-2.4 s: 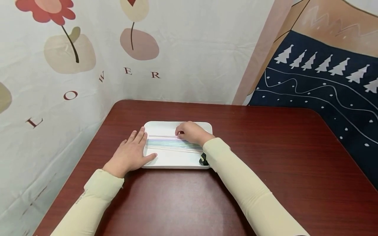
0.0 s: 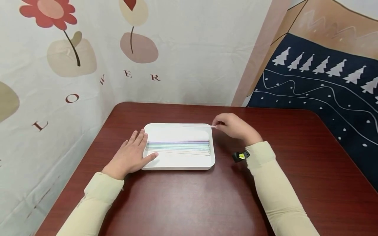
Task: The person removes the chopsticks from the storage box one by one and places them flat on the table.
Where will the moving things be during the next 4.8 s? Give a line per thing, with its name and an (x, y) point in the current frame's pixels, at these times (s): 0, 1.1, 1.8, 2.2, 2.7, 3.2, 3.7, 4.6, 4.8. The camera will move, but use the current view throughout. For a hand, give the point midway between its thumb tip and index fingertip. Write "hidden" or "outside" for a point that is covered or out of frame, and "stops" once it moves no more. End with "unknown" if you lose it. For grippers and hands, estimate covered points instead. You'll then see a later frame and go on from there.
pink chopstick: (215, 127) (256, 134) stops
right hand: (210, 127) (252, 136) (249, 132) (232, 125) (199, 124) (175, 135) (171, 141) stops

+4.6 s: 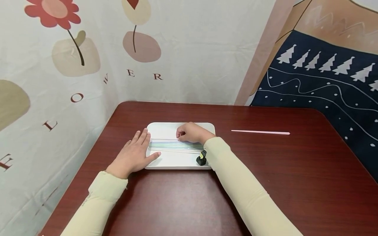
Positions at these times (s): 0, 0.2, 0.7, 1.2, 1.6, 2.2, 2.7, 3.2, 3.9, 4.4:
pink chopstick: (180, 140) (180, 139) (180, 138) (180, 136) (181, 133) (207, 126) (248, 130) (262, 135) stops
right hand: (173, 140) (173, 140) (173, 138) (175, 136) (176, 133) (204, 127) (243, 130) (257, 135) stops

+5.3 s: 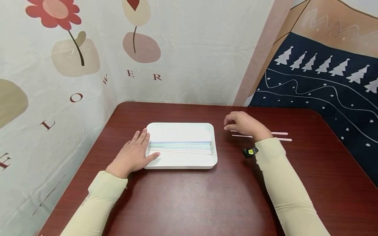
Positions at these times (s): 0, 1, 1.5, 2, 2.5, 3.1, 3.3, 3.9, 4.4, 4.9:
purple chopstick: (180, 142) (180, 142) (180, 142) (180, 142) (179, 140) (179, 139) (179, 138) (179, 134) (185, 127) (214, 126)
right hand: (220, 128) (178, 136) (174, 141) (174, 142) (174, 140) (173, 141) (173, 139) (174, 134) (180, 128) (209, 127)

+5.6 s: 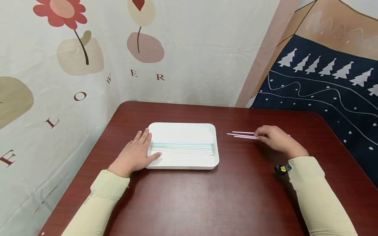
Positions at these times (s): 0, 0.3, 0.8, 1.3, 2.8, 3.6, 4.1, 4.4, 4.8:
purple chopstick: (257, 136) (265, 142) stops
right hand: (252, 138) (261, 143) (259, 146) (258, 145) (218, 130) (187, 132) (176, 135) (174, 139) (174, 142)

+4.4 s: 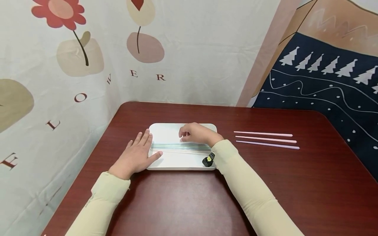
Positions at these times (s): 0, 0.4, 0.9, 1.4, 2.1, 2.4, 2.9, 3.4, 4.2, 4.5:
light blue chopstick: (183, 144) (183, 144) (183, 144) (182, 145) (182, 141) (182, 141) (182, 140) (181, 136) (185, 126) (196, 124)
right hand: (175, 140) (174, 142) (174, 143) (173, 143) (174, 142) (174, 142) (174, 141) (172, 137) (178, 128) (189, 126)

